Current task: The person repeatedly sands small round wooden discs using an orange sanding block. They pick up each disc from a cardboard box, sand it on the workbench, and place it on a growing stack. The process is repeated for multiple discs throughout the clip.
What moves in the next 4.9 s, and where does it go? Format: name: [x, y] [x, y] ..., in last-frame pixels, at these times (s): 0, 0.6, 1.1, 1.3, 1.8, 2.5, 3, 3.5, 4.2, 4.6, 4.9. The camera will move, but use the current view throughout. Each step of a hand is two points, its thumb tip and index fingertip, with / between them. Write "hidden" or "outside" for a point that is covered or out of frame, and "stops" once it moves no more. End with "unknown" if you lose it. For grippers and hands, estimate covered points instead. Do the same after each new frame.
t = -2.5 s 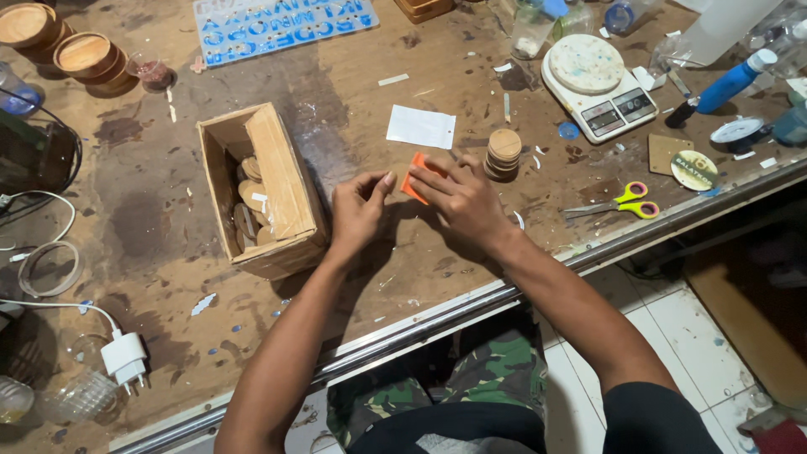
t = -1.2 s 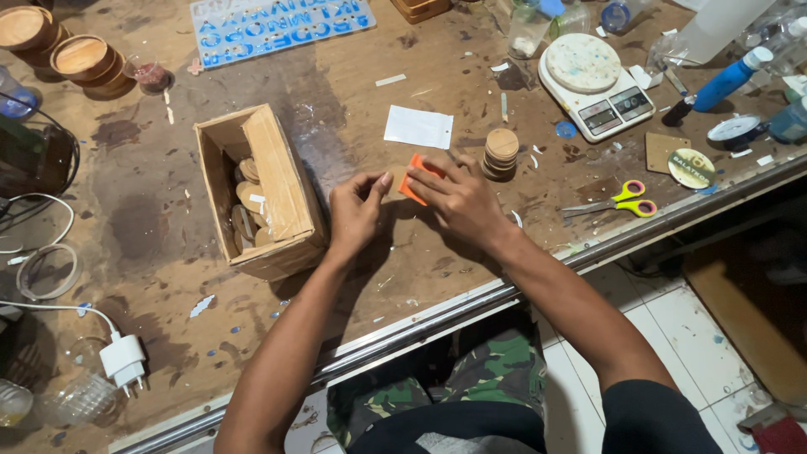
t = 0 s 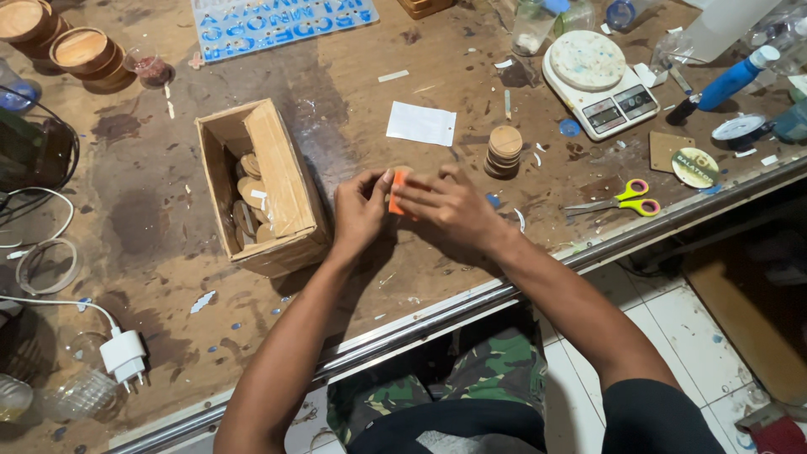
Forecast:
orange sanding block: [403, 193] [406, 200] [417, 182] [411, 186] [407, 190] [403, 201] [427, 171] [420, 207] stops
round wooden disc: [400, 180] [399, 183] [394, 180] [392, 179] [397, 181] [401, 185] [389, 174] [394, 176] [491, 133] [507, 135] [505, 138]
left hand: [391, 172]/[397, 170] [391, 174]/[397, 174] [384, 170]/[387, 167] [382, 171]/[386, 169] [390, 174]/[391, 172] [393, 177]/[398, 176] [377, 169]/[381, 167] [381, 170]/[383, 166] [404, 182]/[402, 172] stops
right hand: [403, 214]/[396, 203] [406, 219]/[397, 206] [419, 199]/[404, 182] [410, 213]/[399, 198] [409, 204]/[397, 189] [402, 225]/[395, 209] [424, 189]/[415, 176] [417, 201]/[435, 193] [474, 151]/[490, 121] [489, 143]/[512, 118] [485, 149]/[508, 122]

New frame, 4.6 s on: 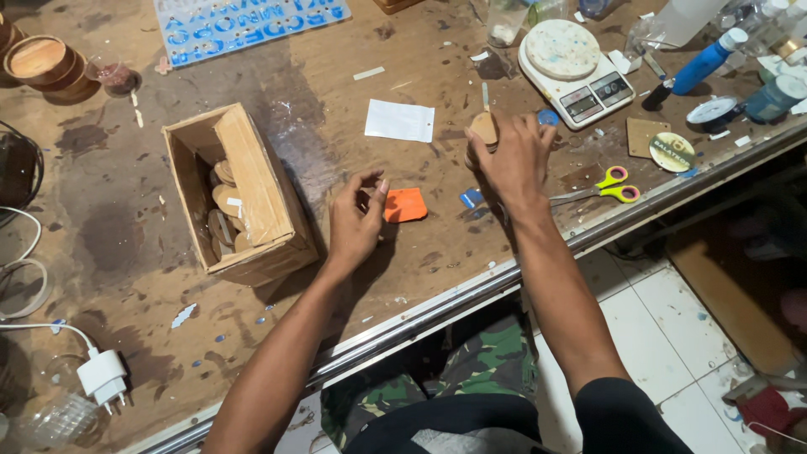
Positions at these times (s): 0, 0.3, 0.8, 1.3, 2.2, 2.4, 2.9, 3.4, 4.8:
orange sanding block: [403, 204] [403, 204] [390, 219] [392, 206] [393, 209] [391, 217] [433, 176] [426, 184] [410, 170]
round wooden disc: hidden hidden hidden hidden [290, 170] [385, 195] [395, 200] [393, 190] [385, 197]
left hand: [382, 184]/[381, 171] [382, 185]/[381, 172] [398, 218]/[396, 193] [218, 218]/[220, 199] [274, 171]/[277, 177] [375, 205]/[376, 202] [396, 227]/[385, 221] [390, 203]/[388, 183] [380, 196]/[381, 197]
right hand: [469, 137]/[491, 112] [466, 144]/[487, 116] [396, 235]/[396, 217] [389, 222]/[388, 206] [387, 228]/[395, 209] [386, 230]/[392, 207] [420, 190]/[423, 172] [402, 186]/[414, 202] [404, 172]/[409, 171]

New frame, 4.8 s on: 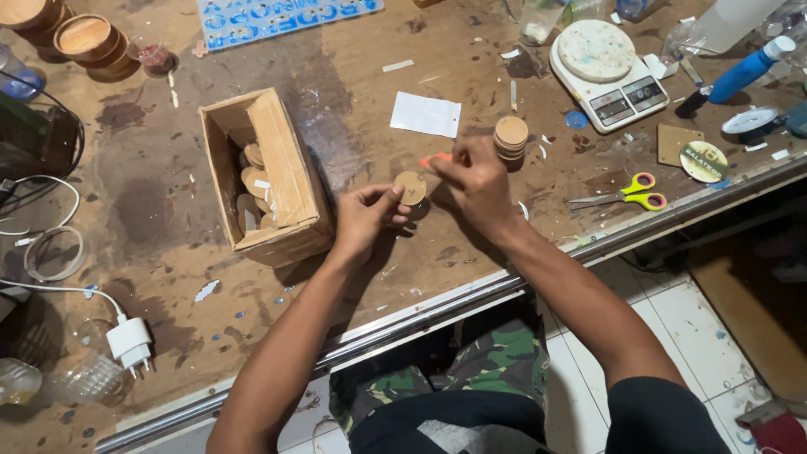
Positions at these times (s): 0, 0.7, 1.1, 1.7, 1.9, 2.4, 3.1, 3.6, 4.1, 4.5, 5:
orange sanding block: [436, 161] [407, 187] [407, 195] [417, 174] [412, 180] [417, 176] [413, 175] [404, 190] [405, 187] [411, 176] [409, 180]
round wooden disc: [409, 188] [400, 176] [398, 178] [400, 173] [395, 175] [396, 175] [394, 176] [397, 177] stops
left hand: [404, 186]/[405, 188] [391, 183]/[391, 182] [389, 185]/[390, 184] [391, 181]/[392, 184] [386, 184]/[386, 184] [384, 183]/[385, 186] [385, 184]/[385, 185] [386, 182]/[387, 183] [387, 182]/[388, 183] [392, 178]/[393, 180] [388, 171]/[392, 169]
right hand: [430, 164]/[435, 163] [415, 205]/[400, 186] [405, 214]/[392, 199] [422, 193]/[409, 174] [409, 204]/[401, 191] [416, 196]/[407, 178] [415, 199]/[402, 182] [412, 205]/[398, 190] [409, 210]/[396, 198] [411, 201]/[401, 187] [414, 196]/[400, 181]

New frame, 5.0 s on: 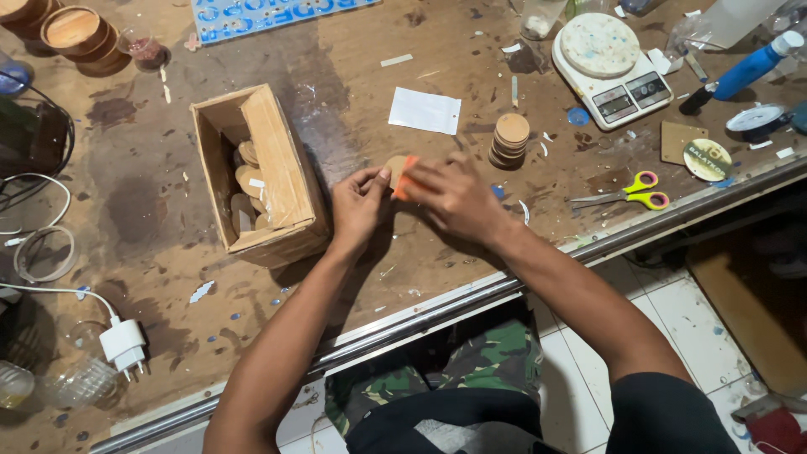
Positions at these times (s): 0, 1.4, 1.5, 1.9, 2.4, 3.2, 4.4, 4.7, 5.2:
right hand: [413, 196]/[398, 180] [413, 201]/[400, 181] [410, 206]/[396, 188] [406, 211]/[393, 194] [404, 215]/[394, 202] [410, 199]/[401, 179] [407, 210]/[393, 193] [411, 203]/[398, 183] [408, 208]/[395, 193]

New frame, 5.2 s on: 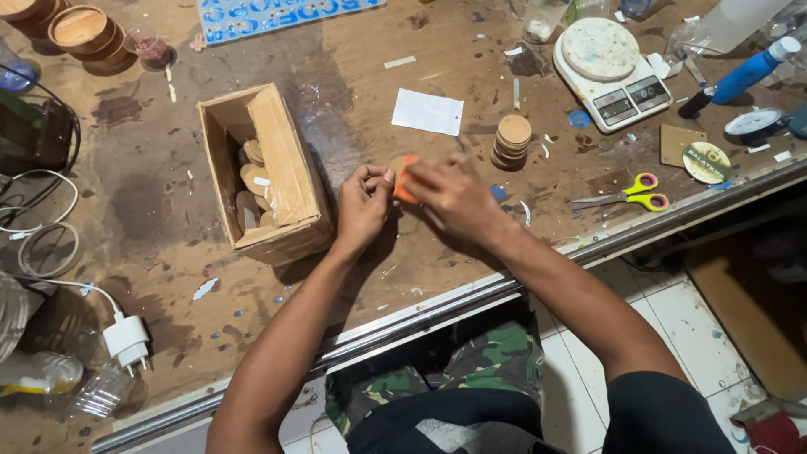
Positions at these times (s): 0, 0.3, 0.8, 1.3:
orange sanding block: [409, 180] [405, 191] [421, 167] [409, 187]
right hand: [412, 206]/[398, 191] [409, 212]/[392, 196] [421, 191]/[407, 175] [409, 204]/[401, 192]

